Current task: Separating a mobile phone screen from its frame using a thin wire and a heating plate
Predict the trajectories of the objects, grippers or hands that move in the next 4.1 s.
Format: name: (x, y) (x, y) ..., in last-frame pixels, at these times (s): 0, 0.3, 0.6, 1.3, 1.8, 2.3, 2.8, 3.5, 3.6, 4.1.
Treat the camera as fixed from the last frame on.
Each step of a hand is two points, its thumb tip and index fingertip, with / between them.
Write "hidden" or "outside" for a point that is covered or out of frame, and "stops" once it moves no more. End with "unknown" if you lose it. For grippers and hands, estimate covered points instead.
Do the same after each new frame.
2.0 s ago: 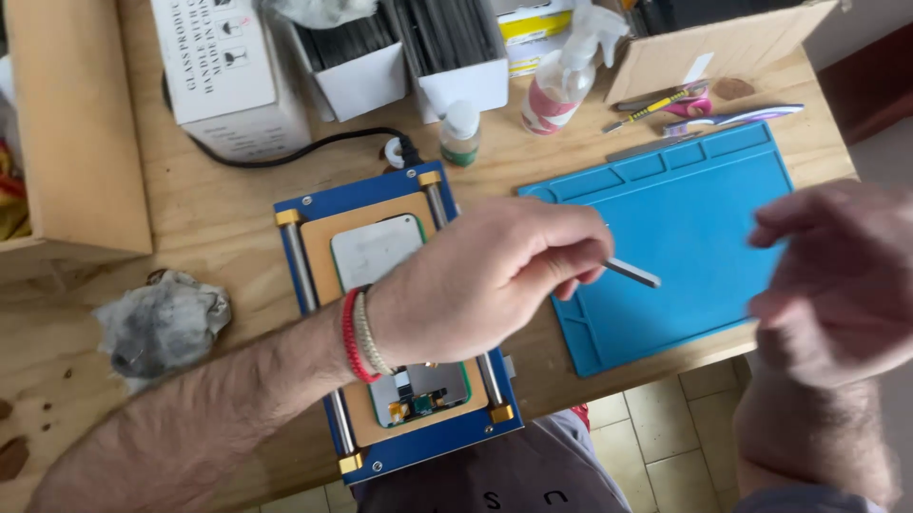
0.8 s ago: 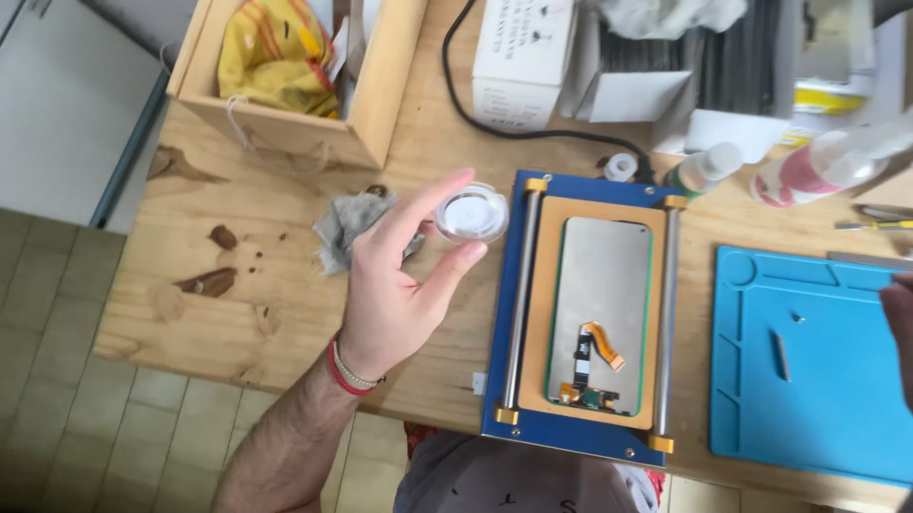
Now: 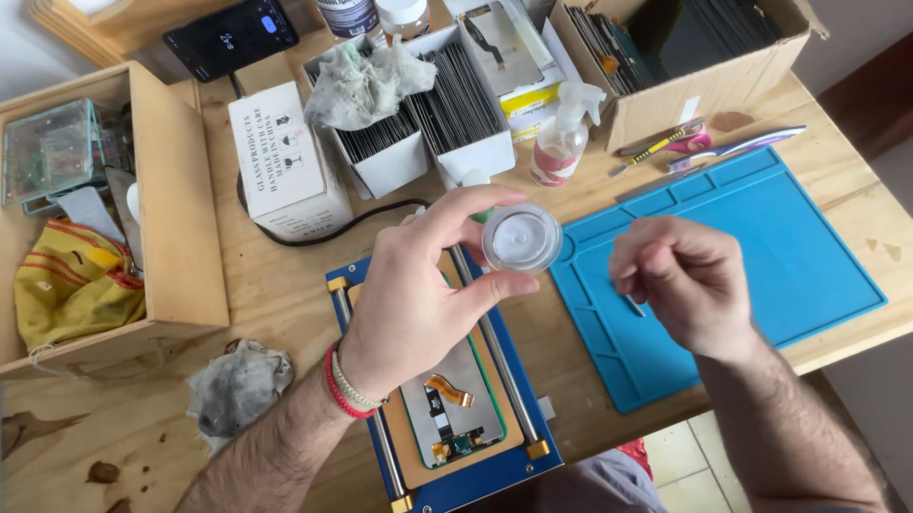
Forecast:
clear plastic wire spool: (521, 238) (507, 248) (540, 280) (595, 273) (563, 294) (558, 322) (535, 308) (487, 278) (476, 276) (456, 246)
left hand: (543, 286)/(525, 202) (501, 271)/(531, 209) (518, 283)/(519, 261) (504, 233)/(495, 227) (570, 294)/(572, 281) (571, 334)/(531, 339) (572, 321)/(554, 306) (505, 271)/(506, 249) (501, 270)/(497, 259) (486, 233)/(436, 247)
right hand: (649, 252)/(629, 279) (667, 255)/(665, 243) (611, 284)/(602, 259) (589, 295)/(585, 279) (547, 321)/(538, 302) (575, 324)/(560, 299) (597, 323)/(579, 347) (738, 248)/(726, 271) (751, 244)/(740, 265) (841, 231)/(821, 263)

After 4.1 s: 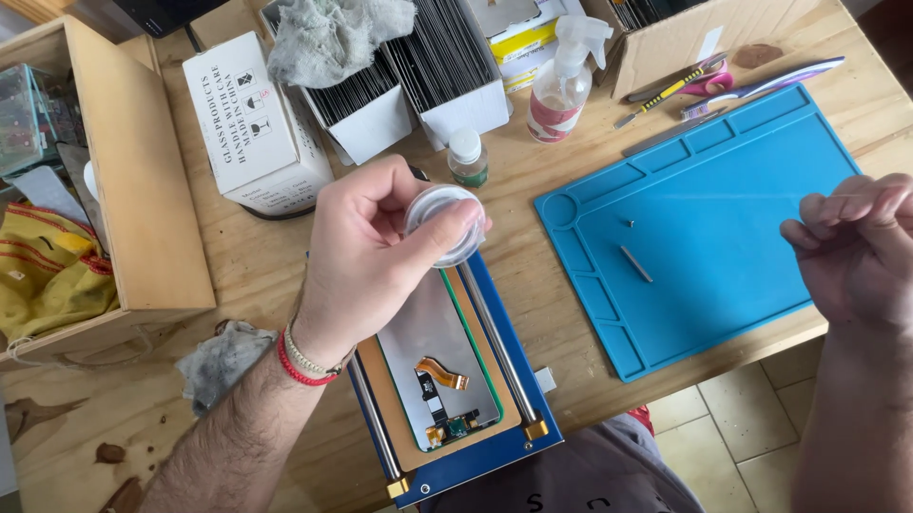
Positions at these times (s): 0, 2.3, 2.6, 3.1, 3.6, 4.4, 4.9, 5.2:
clear plastic wire spool: (444, 225) (411, 246) (405, 255) (397, 253) (390, 252) (429, 268) (405, 245) (383, 194)
length of thin wire: (699, 201) (701, 206) (703, 209) (695, 209) (691, 211) (586, 226) (496, 239) (504, 238)
left hand: (477, 210)/(419, 229) (461, 231)/(454, 238) (467, 241)/(466, 256) (459, 236)/(459, 242) (460, 233)/(448, 249) (473, 257)/(459, 286) (464, 233)/(459, 263) (451, 149)/(457, 173)

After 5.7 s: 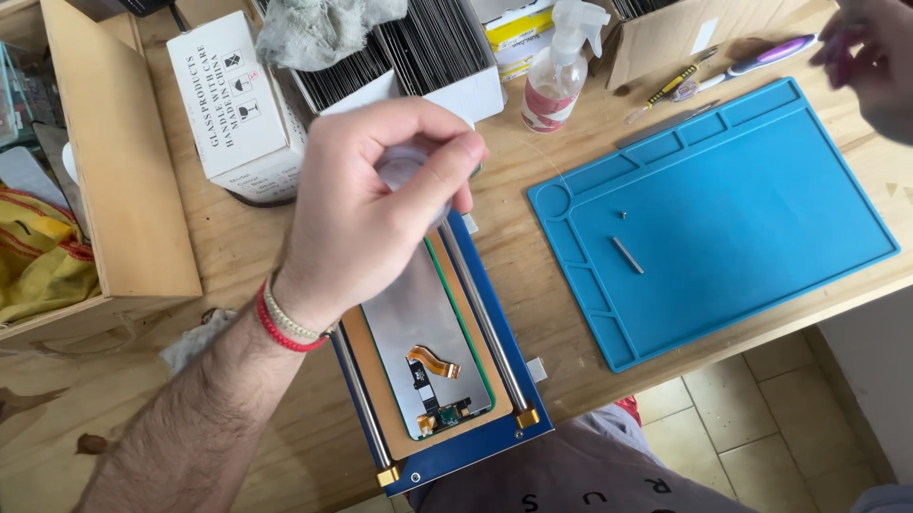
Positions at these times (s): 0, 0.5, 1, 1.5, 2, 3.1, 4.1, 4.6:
clear plastic wire spool: (409, 174) (463, 243) (463, 287) (461, 292) (340, 287) (300, 316) (283, 281) (280, 288)
pink-handled scissors: (842, 54) (598, 326) (543, 320) (542, 316) (761, 172) (752, 183) stops
length of thin wire: (525, 221) (544, 219) hidden hidden hidden hidden hidden hidden
left hand: (478, 144)/(478, 170) (525, 217)/(507, 258) (515, 269)/(504, 298) (517, 275)/(509, 306) (409, 263)/(421, 276) (356, 278)/(370, 293) (310, 237)/(328, 245) (303, 247)/(322, 252)
right hand: (858, 61)/(827, 44) (628, 378)/(558, 363) (546, 369)/(520, 341) (543, 359)/(533, 340) (735, 189)/(780, 182) unknown

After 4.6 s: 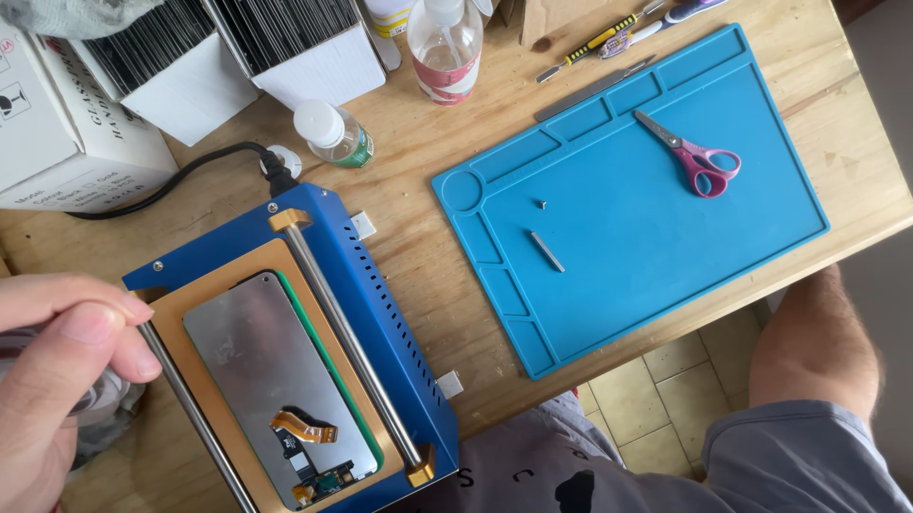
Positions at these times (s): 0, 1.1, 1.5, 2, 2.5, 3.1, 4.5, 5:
clear plastic wire spool: (64, 373) (295, 407) outside outside outside (19, 484) (63, 498) (71, 496)
left hand: (94, 310)/(138, 304) (381, 391)/(392, 400) outside/(155, 372) unknown

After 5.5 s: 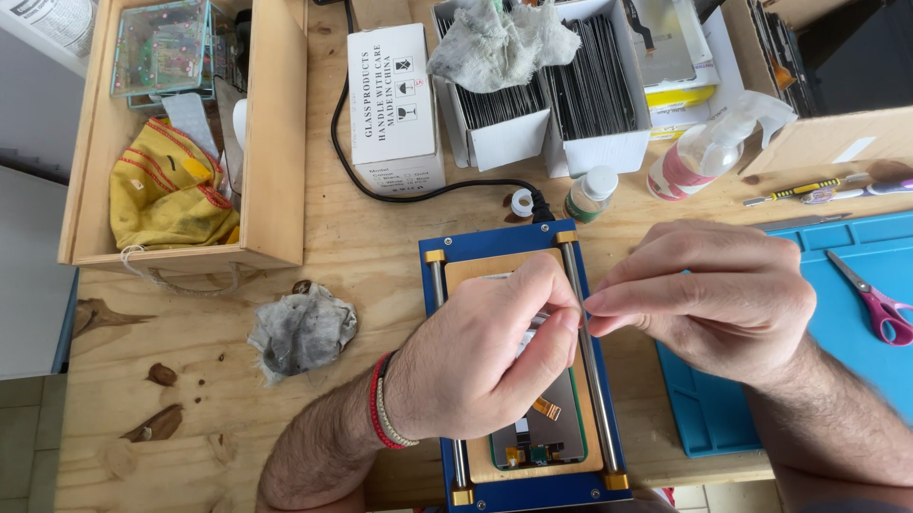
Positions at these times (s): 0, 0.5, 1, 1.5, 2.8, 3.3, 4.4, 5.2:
right hand: (628, 310)/(595, 305) (622, 303)/(598, 303) (637, 289)/(613, 273) (632, 305)/(618, 282) (594, 323)/(603, 280) (597, 321)/(600, 284) (613, 319)/(604, 298) (614, 296)/(607, 310)

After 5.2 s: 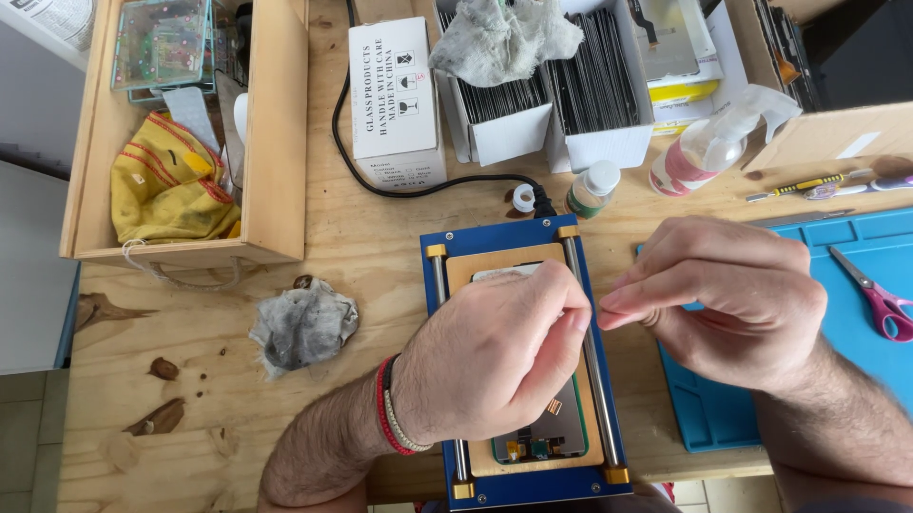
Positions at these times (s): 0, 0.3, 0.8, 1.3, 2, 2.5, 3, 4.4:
small silver metal rod: hidden hidden hidden (733, 331) (712, 312) (619, 286) (590, 274) (599, 278)
clear plastic wire spool: hidden (545, 324) (519, 325) (515, 336) (498, 362) (479, 351) (471, 331) (492, 332)
left hand: (580, 312)/(569, 326) (591, 320)/(578, 309) (566, 303)/(566, 321) (561, 312)/(547, 328) (548, 338)/(536, 356) (531, 324)/(517, 340) (513, 290)/(517, 312) (537, 298)/(542, 308)
right hand: (616, 292)/(610, 306) (629, 280)/(630, 295) (620, 301)/(618, 276) (756, 249)/(782, 240) (713, 334)/(710, 326) (652, 289)/(639, 269) (625, 285)/(626, 263) (632, 276)/(627, 261)

